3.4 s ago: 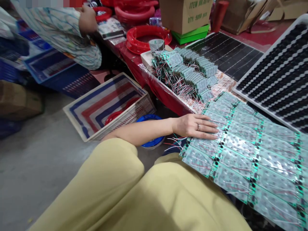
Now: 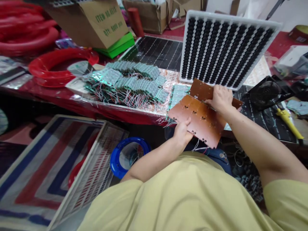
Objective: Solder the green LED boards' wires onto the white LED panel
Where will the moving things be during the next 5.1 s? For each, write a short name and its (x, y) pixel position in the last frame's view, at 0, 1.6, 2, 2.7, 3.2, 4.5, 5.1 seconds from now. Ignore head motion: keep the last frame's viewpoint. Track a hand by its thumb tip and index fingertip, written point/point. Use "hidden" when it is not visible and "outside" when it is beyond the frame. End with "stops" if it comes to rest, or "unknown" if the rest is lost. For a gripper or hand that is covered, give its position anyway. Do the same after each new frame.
green LED board sheet with brown back: (203, 114) (202, 107) (197, 99) (247, 53) (215, 99) (218, 109) (207, 112)
left hand: (191, 117)/(191, 115) (198, 99)/(197, 99) (187, 87)/(195, 85) (226, 82)/(243, 65) (204, 103)/(200, 72) (188, 97)/(183, 84) (188, 110)/(186, 109)

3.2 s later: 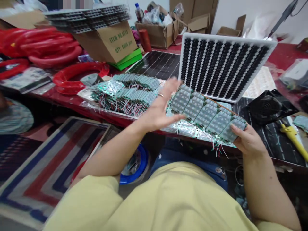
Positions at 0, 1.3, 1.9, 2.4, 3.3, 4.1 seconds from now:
green LED board sheet with brown back: (207, 114) (206, 125) (195, 128) (184, 123) (196, 125) (186, 122)
bunch of small green LED boards: hidden hidden hidden (238, 119) hidden (229, 117)
left hand: (188, 120)/(186, 89) (172, 114)/(173, 99) (173, 125)/(175, 122) (178, 123)/(175, 120) (185, 124)/(184, 125) (187, 121)/(184, 119)
right hand: (228, 124)/(224, 118) (228, 124)/(233, 124) (225, 123)/(219, 119) (229, 111)/(228, 112) (207, 116)/(218, 120) (219, 112)/(219, 110)

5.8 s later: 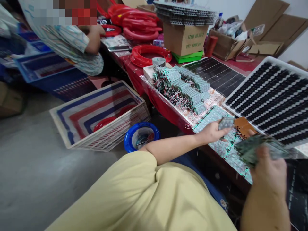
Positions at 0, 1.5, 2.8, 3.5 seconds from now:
stack of brown-backed LED board strips: (244, 127) (244, 127) (260, 142) (253, 138)
left hand: (238, 131)/(234, 127) (186, 82)/(183, 65) (266, 175)/(287, 161) (227, 124)/(222, 115)
right hand: (254, 142)/(248, 141) (304, 156)/(307, 151) (286, 156)/(281, 159) (284, 151)/(279, 150)

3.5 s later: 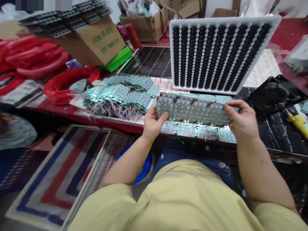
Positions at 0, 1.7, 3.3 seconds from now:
stack of brown-backed LED board strips: (196, 110) (193, 128) (183, 129)
left hand: (168, 113)/(165, 104) (178, 130)/(177, 124) (184, 129)/(181, 127)
right hand: (224, 106)/(226, 104) (230, 115)/(218, 113) (211, 115)/(220, 115)

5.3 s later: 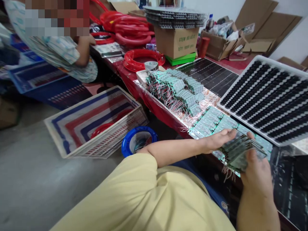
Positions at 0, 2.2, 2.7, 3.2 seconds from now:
stack of brown-backed LED board strips: (241, 151) (180, 71) stops
green LED board sheet with brown back: (226, 132) (238, 143) (235, 139) (231, 134)
left hand: (240, 131)/(240, 137) (197, 140)/(204, 126) (194, 122)/(213, 108) (197, 124)/(193, 119)

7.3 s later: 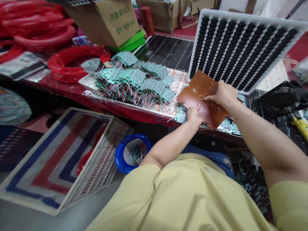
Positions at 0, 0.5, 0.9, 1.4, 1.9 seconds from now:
green LED board sheet with brown back: (205, 99) (200, 107) (215, 102) (221, 84) (224, 110)
left hand: (200, 103)/(200, 103) (198, 100)/(200, 100) (204, 86)/(217, 88) (227, 97)/(230, 89) (220, 126)/(219, 95)

